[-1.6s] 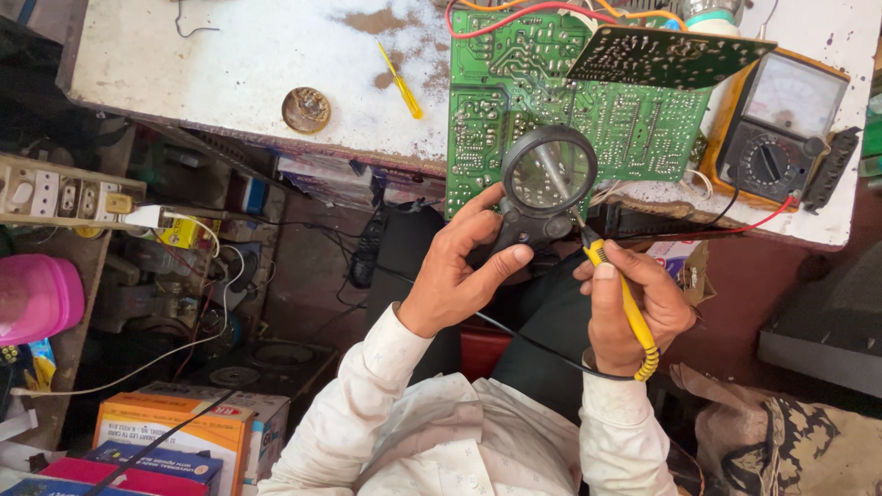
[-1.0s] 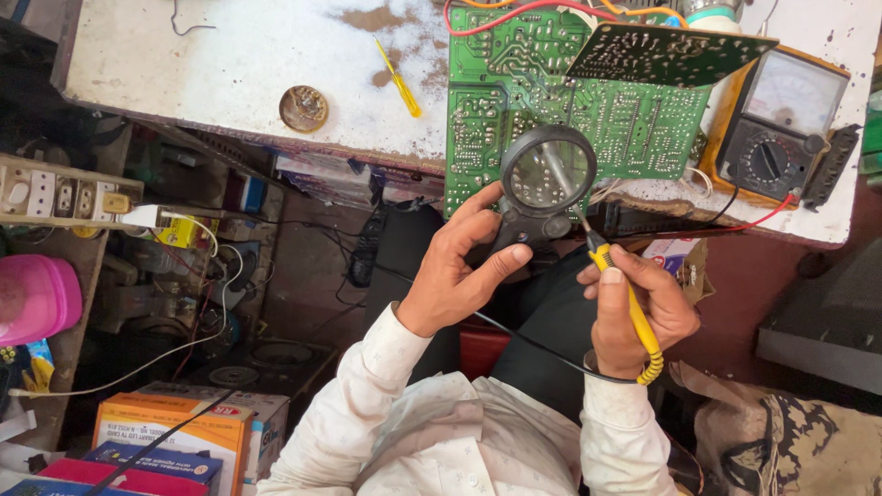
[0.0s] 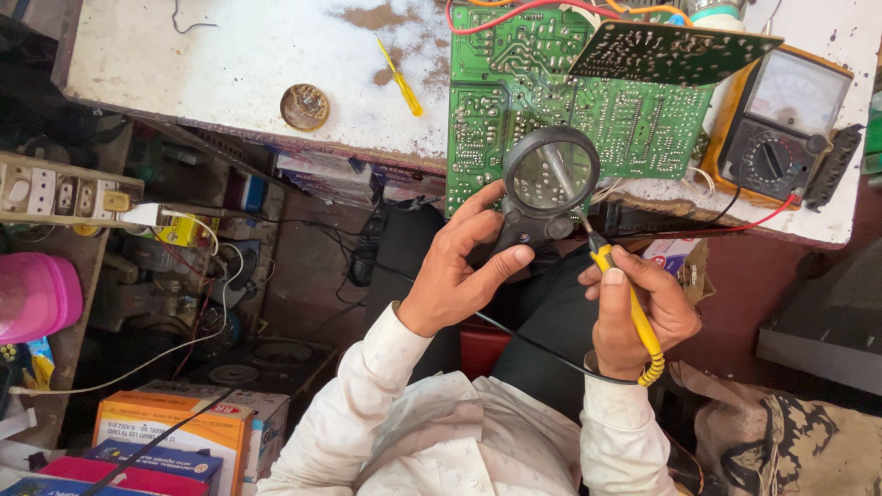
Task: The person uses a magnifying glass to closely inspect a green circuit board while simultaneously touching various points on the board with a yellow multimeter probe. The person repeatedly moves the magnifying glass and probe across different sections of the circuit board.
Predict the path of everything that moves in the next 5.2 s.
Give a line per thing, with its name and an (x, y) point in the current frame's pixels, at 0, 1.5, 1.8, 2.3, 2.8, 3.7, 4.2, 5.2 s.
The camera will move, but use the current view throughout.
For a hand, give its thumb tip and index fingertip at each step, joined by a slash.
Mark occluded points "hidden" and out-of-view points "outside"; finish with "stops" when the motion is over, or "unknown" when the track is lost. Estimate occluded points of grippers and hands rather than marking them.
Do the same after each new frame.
yellow-handled soldering iron: (606, 266) (606, 265) (611, 265) (608, 262) (607, 262) (615, 264) (591, 259) (586, 263)
right hand: (617, 272)/(619, 254) (616, 270)/(618, 252) (621, 272)/(625, 253) (617, 268)/(621, 250) (615, 268)/(619, 251) (628, 267)/(622, 253) (597, 266)/(602, 246) (594, 267)/(596, 249)

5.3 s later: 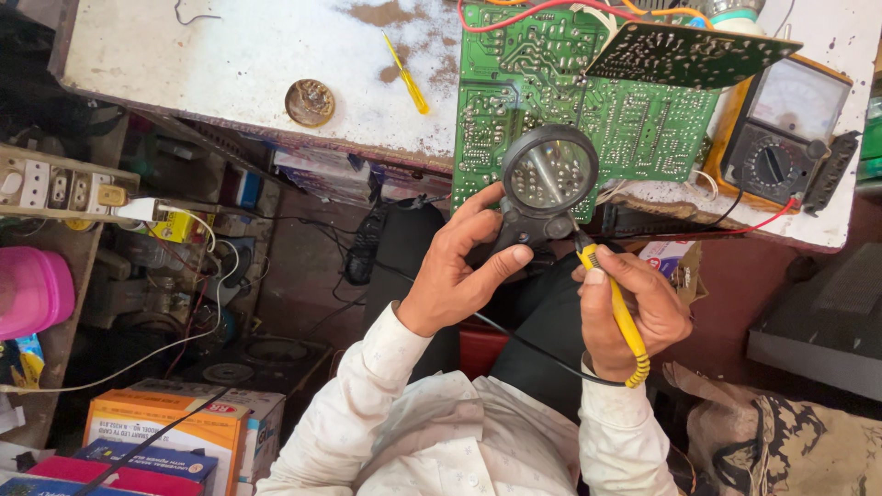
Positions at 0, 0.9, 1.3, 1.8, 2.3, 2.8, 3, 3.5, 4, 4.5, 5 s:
yellow-handled soldering iron: (591, 263) (590, 262) (599, 263) (596, 261) (598, 259) (594, 259) (604, 261) (606, 261) (604, 259) (613, 251) (619, 246)
right hand: (601, 268)/(603, 250) (595, 266)/(599, 248) (604, 269)/(610, 251) (604, 268)/(608, 251) (605, 266)/(609, 249) (603, 266)/(607, 249) (611, 267)/(614, 250) (613, 266)/(616, 249) (611, 266)/(616, 248) (626, 254)/(619, 242) (640, 244)/(627, 233)

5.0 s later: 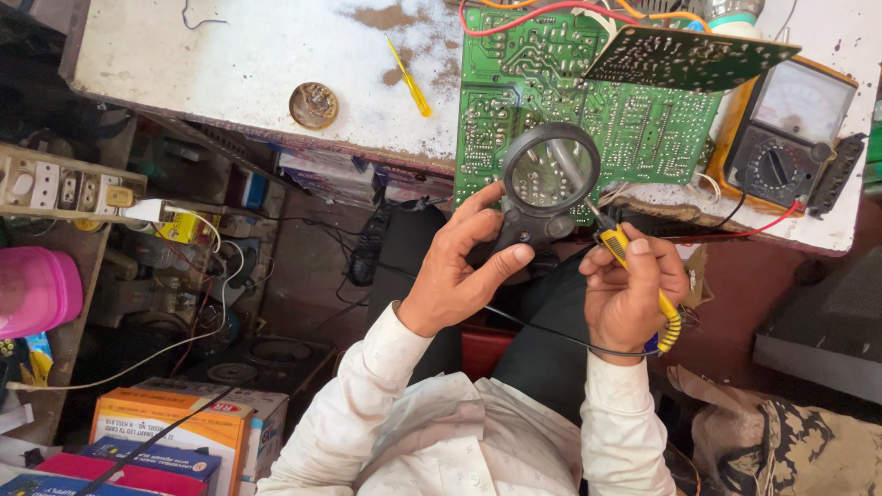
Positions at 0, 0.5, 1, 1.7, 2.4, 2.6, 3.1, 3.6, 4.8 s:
right hand: (640, 245)/(627, 234) (640, 246)/(629, 234) (646, 247)/(634, 238) (647, 251)/(635, 241) (632, 248)/(622, 236) (636, 244)/(623, 233) (634, 246)/(622, 236) (617, 252)/(611, 240) (625, 253)/(619, 241)

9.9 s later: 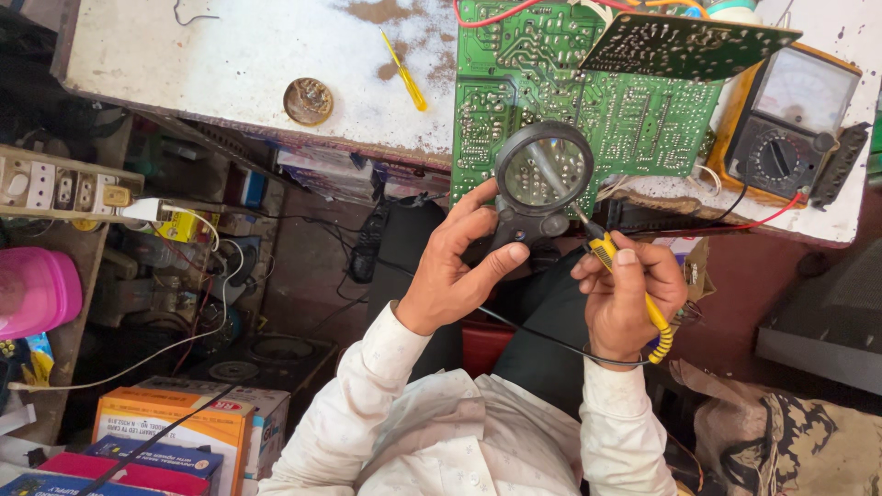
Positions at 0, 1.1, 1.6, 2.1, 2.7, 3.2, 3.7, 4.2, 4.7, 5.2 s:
black magnifying glass: (537, 187) (537, 181) (540, 179) (545, 176) (549, 174) (549, 175) (548, 176) (500, 177) (505, 179) (509, 180)
yellow-handled soldering iron: (609, 252) (615, 247) (620, 246) (623, 247) (622, 238) (623, 238) (622, 238) (615, 246) (607, 250) (588, 239)
left hand: (522, 254)/(504, 237) (521, 247)/(489, 243) (523, 245)/(497, 238) (530, 242)/(502, 236) (532, 241)/(504, 233) (531, 242)/(504, 234) (531, 243)/(502, 233) (493, 245)/(483, 228) stops
right hand: (628, 255)/(618, 243) (633, 248)/(625, 236) (639, 248)/(632, 237) (642, 252)/(635, 239) (642, 241)/(634, 228) (646, 238)/(634, 228) (643, 240)/(633, 228) (637, 251)/(627, 239) (629, 254)/(618, 241) (607, 240)/(598, 228)

